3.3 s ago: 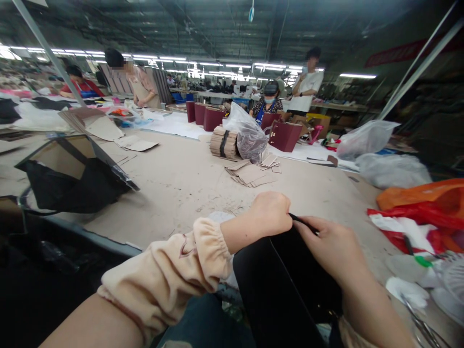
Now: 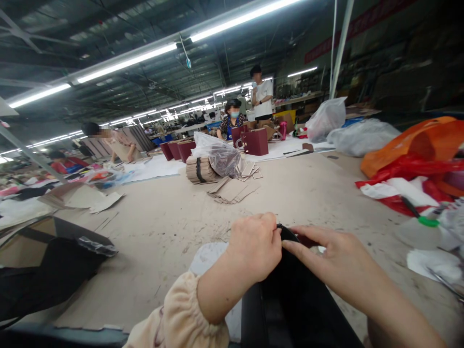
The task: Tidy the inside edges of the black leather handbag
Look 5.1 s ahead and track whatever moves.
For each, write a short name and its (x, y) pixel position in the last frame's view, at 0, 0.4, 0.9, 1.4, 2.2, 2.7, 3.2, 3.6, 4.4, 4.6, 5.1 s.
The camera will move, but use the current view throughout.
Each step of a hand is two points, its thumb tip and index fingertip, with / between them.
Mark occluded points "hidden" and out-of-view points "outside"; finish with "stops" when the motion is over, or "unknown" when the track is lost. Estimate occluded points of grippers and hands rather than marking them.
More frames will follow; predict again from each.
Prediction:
black leather handbag: (290, 300) (289, 296) (287, 291) (274, 295) (260, 299) (260, 301) (260, 300) (261, 299) (275, 290) (284, 289) (284, 290)
left hand: (275, 230)/(272, 234) (275, 232)/(273, 232) (255, 246)/(253, 223) (240, 246)/(242, 231) (234, 246)/(238, 236) (236, 247)/(240, 236) (236, 247)/(238, 228) (238, 247)/(242, 230) (258, 246)/(252, 235) (264, 241)/(256, 238) (265, 241)/(258, 235)
right hand: (288, 241)/(288, 239) (291, 232)/(291, 246) (287, 230)/(296, 243) (276, 228)/(289, 242) (261, 239)/(261, 233) (255, 237)/(257, 237) (253, 233)/(249, 239) (251, 230)/(251, 234) (269, 228)/(258, 223) (273, 227)/(261, 224) (275, 230)/(263, 226)

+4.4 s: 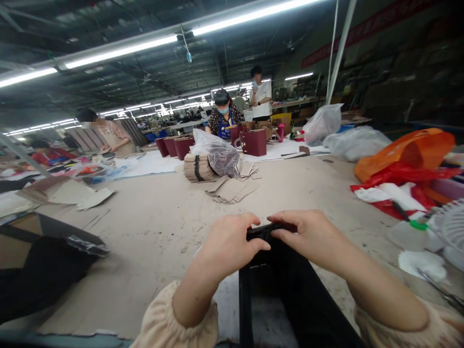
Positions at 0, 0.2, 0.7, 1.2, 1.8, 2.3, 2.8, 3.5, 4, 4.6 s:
black leather handbag: (286, 292) (295, 291) (294, 291) (288, 291) (293, 288) (294, 287) (295, 288) (297, 297) (294, 296) (292, 294)
left hand: (267, 248)/(261, 236) (273, 243)/(264, 239) (273, 242)/(265, 236) (266, 233)/(257, 238) (267, 231)/(264, 237) (266, 230)/(262, 239) (268, 229)/(261, 238) (261, 245)/(254, 244) (257, 234)/(252, 245) (256, 230)/(251, 243)
right hand: (278, 230)/(265, 225) (281, 229)/(269, 226) (283, 231)/(271, 227) (281, 233)/(272, 233) (276, 228)/(266, 228) (277, 226)/(267, 229) (283, 226)/(279, 235) (279, 240)/(265, 220) (266, 230)/(266, 231) (268, 226)/(271, 234)

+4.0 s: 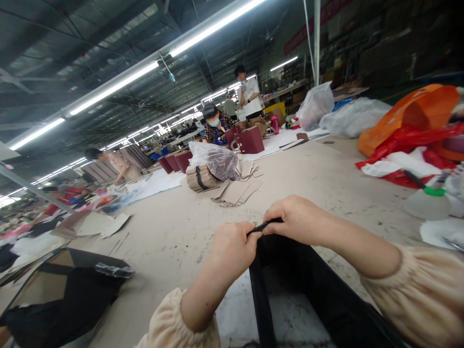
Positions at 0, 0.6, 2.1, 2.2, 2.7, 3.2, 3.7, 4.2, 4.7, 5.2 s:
black leather handbag: (301, 288) (299, 287) (315, 299) (313, 301) (300, 308) (300, 321) (305, 330) (308, 331) (316, 336) (307, 328)
left hand: (257, 233)/(255, 244) (256, 229)/(254, 242) (258, 246)/(254, 253) (257, 244)/(254, 251) (251, 236)/(252, 245) (266, 241)/(257, 248) (265, 233)/(257, 239) (264, 231)/(260, 243) (270, 240)/(260, 247) (258, 224)/(255, 232)
right hand: (265, 228)/(266, 229) (267, 223)/(272, 230) (259, 231)/(266, 233) (259, 230)/(266, 233) (260, 226)/(261, 231) (311, 251)/(292, 213) (316, 258)/(299, 217) (318, 258)/(300, 217) (328, 259)/(303, 219) (311, 271)/(292, 226)

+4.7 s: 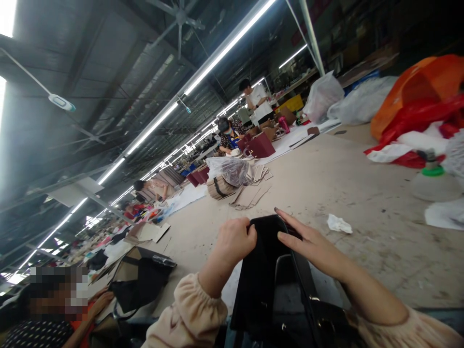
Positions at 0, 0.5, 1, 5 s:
black leather handbag: (277, 284) (275, 282) (279, 281) (292, 269)
left hand: (252, 227)/(249, 233) (247, 217)/(248, 224) (254, 228)/(249, 238) unknown
right hand: (279, 233)/(276, 210) (269, 241)/(267, 216) (276, 231)/(277, 211) (269, 217)/(276, 212)

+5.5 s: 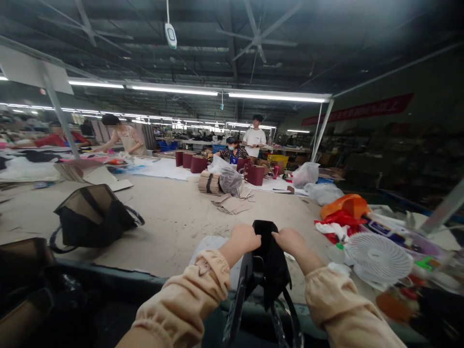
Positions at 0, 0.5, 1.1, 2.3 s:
black leather handbag: (265, 263) (262, 262) (268, 276) (234, 258)
left hand: (261, 236)/(251, 236) (258, 236)/(247, 240) (244, 253)/(236, 262) (255, 311)/(250, 301)
right hand: (272, 235)/(276, 236) (266, 238)/(275, 248) (292, 265)/(301, 279) (220, 256)/(227, 258)

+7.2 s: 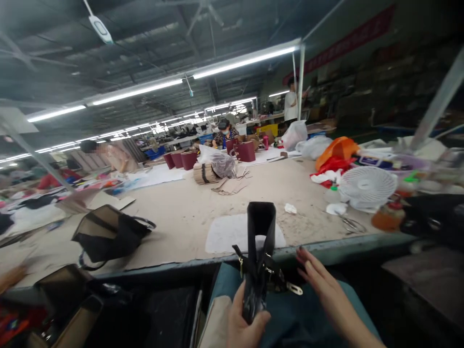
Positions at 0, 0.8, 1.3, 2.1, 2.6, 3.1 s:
black leather handbag: (261, 246) (293, 263) (289, 252) (291, 245) stops
right hand: (307, 267)/(299, 251) (303, 223)/(301, 223) (298, 212)/(290, 207) (311, 215)/(297, 209) (304, 207)/(304, 214) (297, 207)/(290, 201)

